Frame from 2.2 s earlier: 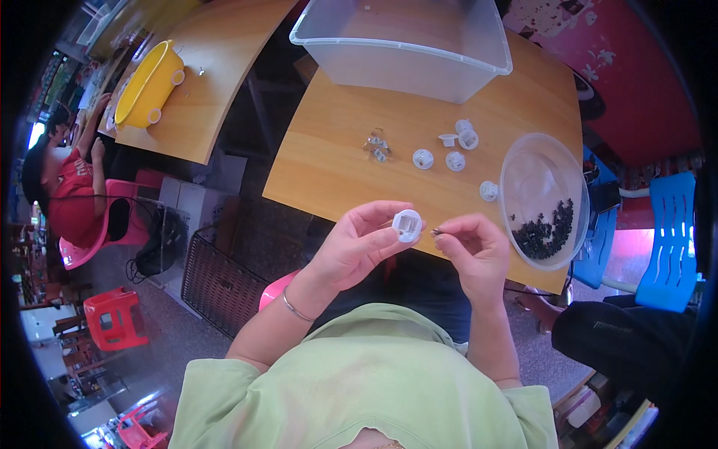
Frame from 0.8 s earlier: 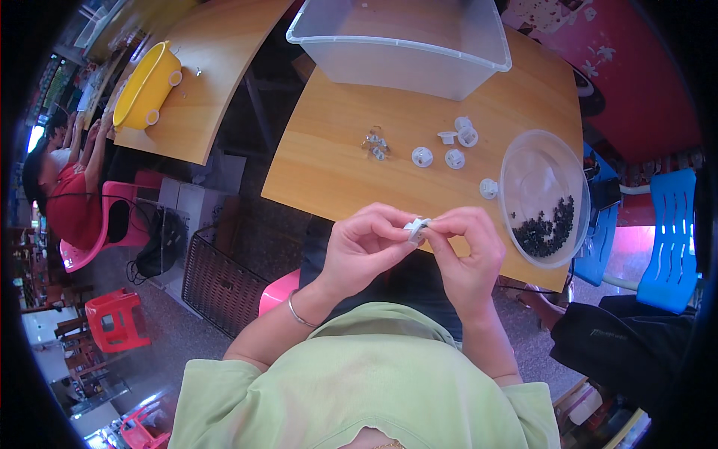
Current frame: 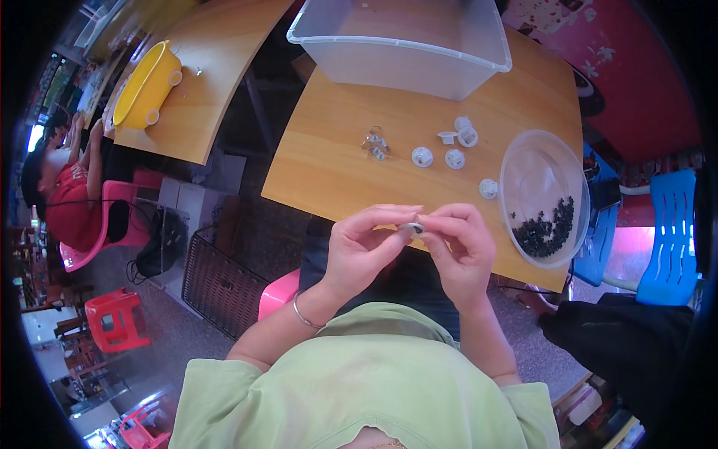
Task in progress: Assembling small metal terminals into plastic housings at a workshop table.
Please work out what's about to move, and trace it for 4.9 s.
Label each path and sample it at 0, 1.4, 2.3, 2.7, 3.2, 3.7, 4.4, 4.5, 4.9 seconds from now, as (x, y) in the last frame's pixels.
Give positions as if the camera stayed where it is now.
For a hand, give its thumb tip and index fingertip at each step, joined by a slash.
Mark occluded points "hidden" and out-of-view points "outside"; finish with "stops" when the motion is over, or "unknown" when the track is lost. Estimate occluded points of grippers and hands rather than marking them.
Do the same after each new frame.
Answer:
white round plastic housing: (411, 229) (411, 236) (418, 228) (425, 223) (431, 223) (421, 221) (441, 217) (442, 216) (432, 214)
small black terminal: (417, 229) hidden (419, 221) (425, 220) (432, 218) hidden hidden hidden hidden
left hand: (411, 232)/(415, 212) (409, 248)/(402, 241) (406, 230)/(413, 217) (419, 229)/(427, 217) (424, 219)/(425, 209) (421, 221)/(425, 205) (433, 230)/(431, 225) (432, 228)/(432, 224) (430, 220)/(431, 197)
right hand: (424, 231)/(430, 215) (417, 245)/(432, 238) (431, 222)/(433, 208) (433, 219)/(438, 212) (447, 218)/(443, 207) (437, 229)/(439, 213) (443, 225)/(454, 208) (444, 223)/(455, 207) (441, 226)/(449, 206)

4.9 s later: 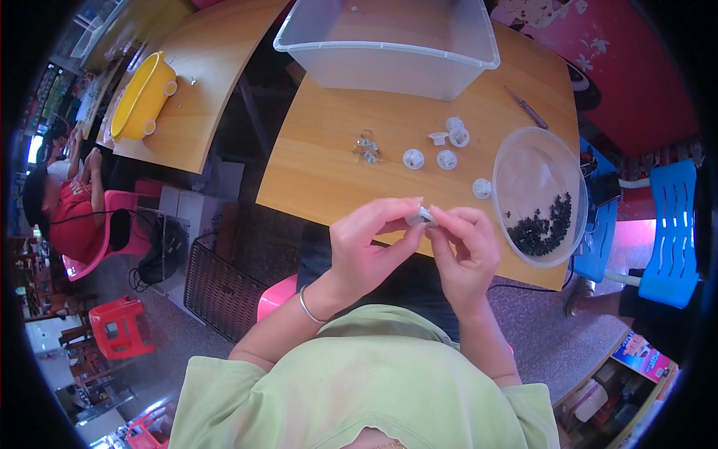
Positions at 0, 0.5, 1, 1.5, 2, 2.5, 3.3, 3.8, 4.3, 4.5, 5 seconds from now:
white round plastic housing: (421, 217) (428, 217) (519, 170) stops
white round plastic housing: (413, 159) (413, 159) (417, 159) (413, 182) (413, 218) (406, 222) (403, 226) (399, 221) (410, 227) stops
small black terminal: hidden hidden hidden hidden hidden (450, 227) (444, 230) (448, 229) (455, 229) (455, 228) (465, 222)
left hand: (419, 223)/(419, 200) (421, 222)/(422, 206) (416, 163)/(427, 145) (413, 180)/(418, 170) (398, 206)/(415, 192) (387, 209)/(402, 195) (406, 225)/(398, 205) (402, 220)/(395, 201) (406, 219)/(413, 204) (402, 216)/(410, 205) (409, 229)/(406, 208)
right hand: (431, 229)/(438, 209) (440, 226)/(443, 210) (544, 198)/(545, 190) (517, 212)/(519, 205) (510, 211)/(509, 193) (452, 231)/(456, 215) (445, 236)/(450, 224) (449, 234)/(455, 224) (456, 229)/(459, 222) (457, 229)/(463, 223) (471, 219)/(467, 207)

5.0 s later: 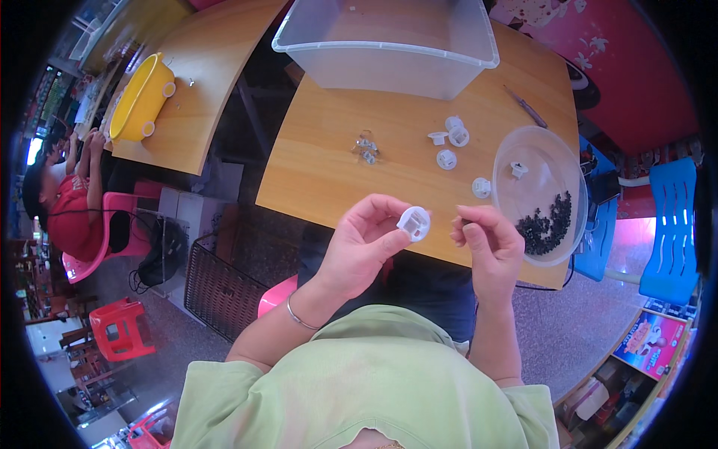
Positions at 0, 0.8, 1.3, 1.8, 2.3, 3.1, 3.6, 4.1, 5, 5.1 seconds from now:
white round plastic housing: (414, 224) (420, 230) (421, 233) (420, 226) (421, 232) (415, 227) (478, 205) (516, 177) stops
white round plastic housing: (447, 159) (447, 159) (447, 159) (447, 159) (447, 159) (447, 159) (447, 159) (448, 158) (415, 227) (413, 226)
small black terminal: (464, 222) (431, 228) (431, 228) (426, 222) (424, 236) hidden hidden hidden hidden hidden
small black terminal: hidden hidden hidden hidden hidden hidden hidden hidden (493, 222) (468, 230)
left hand: (409, 229)/(405, 208) (415, 245)/(409, 224) (418, 248)/(411, 233) (415, 239)/(414, 225) (416, 240)/(418, 230) (412, 239)/(407, 236) (428, 221)/(438, 206) (445, 169)/(461, 158) (393, 214)/(408, 204) (392, 215)/(406, 204)
right hand: (471, 219)/(467, 207) (433, 232)/(444, 224) (433, 231)/(445, 226) (431, 224)/(440, 213) (426, 238)/(432, 216) (424, 235)/(437, 224) (487, 208)/(494, 201) (521, 216)/(524, 207) (494, 224)/(502, 210) (470, 234)/(479, 219)

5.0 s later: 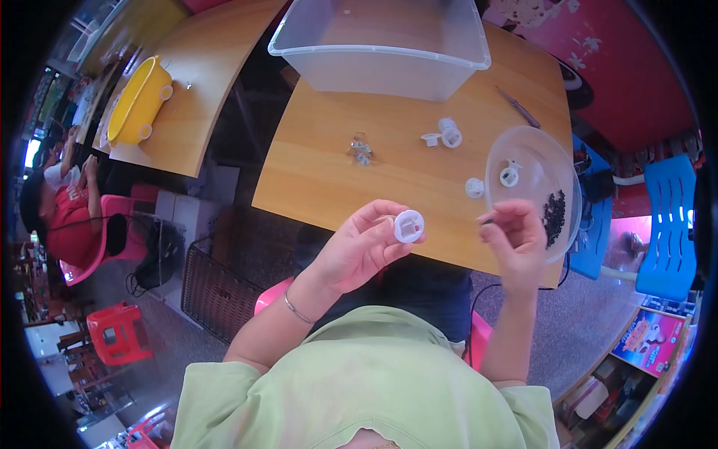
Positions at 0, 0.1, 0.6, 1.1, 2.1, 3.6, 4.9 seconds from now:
white round plastic housing: (408, 227) (407, 226) (395, 227) (402, 229) (407, 238) (412, 230) (475, 208)
small black terminal: (486, 221) (461, 229) (442, 228) (443, 229) (416, 236) (412, 234) hidden
left hand: (387, 214)/(402, 204) (386, 216)/(400, 205) (390, 219)/(396, 208) (392, 224)/(405, 207) (401, 244)/(414, 217) (402, 235)/(409, 216) (424, 224)/(437, 201)
right hand: (487, 223)/(495, 210) (463, 233)/(472, 219) (443, 233)/(449, 220) (442, 234)/(445, 218) (423, 238)/(427, 230) (419, 236)/(428, 224) (486, 202)/(489, 201)

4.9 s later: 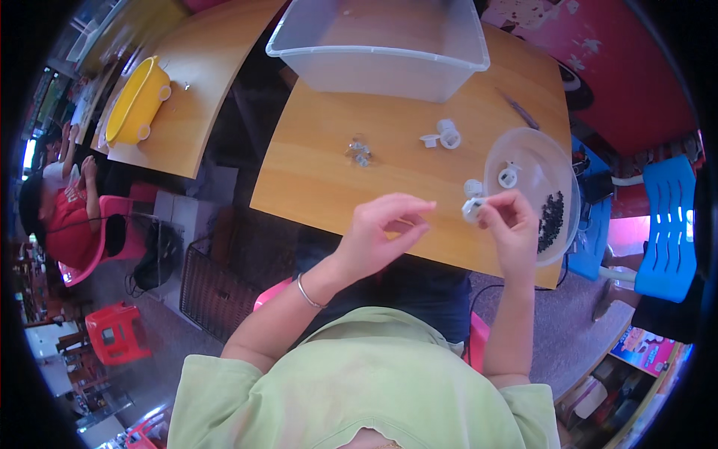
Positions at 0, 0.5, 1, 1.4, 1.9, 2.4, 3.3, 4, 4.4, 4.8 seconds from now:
white round plastic housing: (473, 210) (493, 177) stops
white round plastic housing: (430, 140) (432, 138) (413, 189) (395, 224) (396, 228) (397, 237) (402, 245) (408, 240) stops
small black terminal: hidden hidden hidden (523, 211) (450, 235) (444, 239) (409, 238) (411, 243) hidden hidden
left hand: (422, 225)/(435, 203) (433, 154)/(442, 137) (413, 186)/(412, 178) (378, 211)/(398, 197) (380, 220)/(402, 204) (382, 226)/(403, 215) (391, 235)/(402, 233) (403, 243)/(408, 233) (407, 246)/(400, 242) (404, 246)/(399, 241)
right hand: (485, 204)/(488, 202) (526, 203)/(529, 198) (514, 226)/(517, 220) (523, 214)/(528, 206) (454, 236)/(456, 225) (446, 240)/(452, 232) (418, 240)/(423, 233) (414, 245)/(421, 230) (415, 243)/(424, 233) (416, 246)/(424, 235)

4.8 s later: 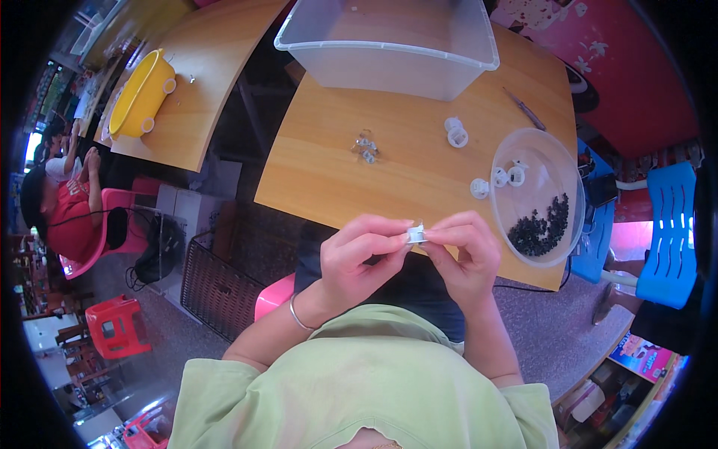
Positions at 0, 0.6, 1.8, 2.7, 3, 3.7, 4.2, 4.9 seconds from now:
white round plastic housing: (416, 233) hidden (535, 192) stops
white round plastic housing: (479, 189) (479, 189) (413, 223) (407, 228) (405, 228) (411, 237) (415, 241) (419, 243)
small black terminal: hidden hidden hidden (485, 227) (463, 232) (465, 225) (446, 235) (425, 238)
left hand: (410, 243)/(406, 238) (437, 193)/(448, 172) (399, 211)/(418, 207) (389, 222)/(402, 203) (395, 232)/(401, 206) (397, 236)/(403, 215) (407, 246)/(407, 224) (415, 256)/(413, 234)
right hand: (422, 243)/(431, 233) (541, 187)/(544, 184) (519, 234)/(524, 224) (489, 228)/(493, 212) (464, 234)/(466, 217) (471, 222)/(471, 219) (453, 237)/(452, 228) (434, 242)/(439, 235)

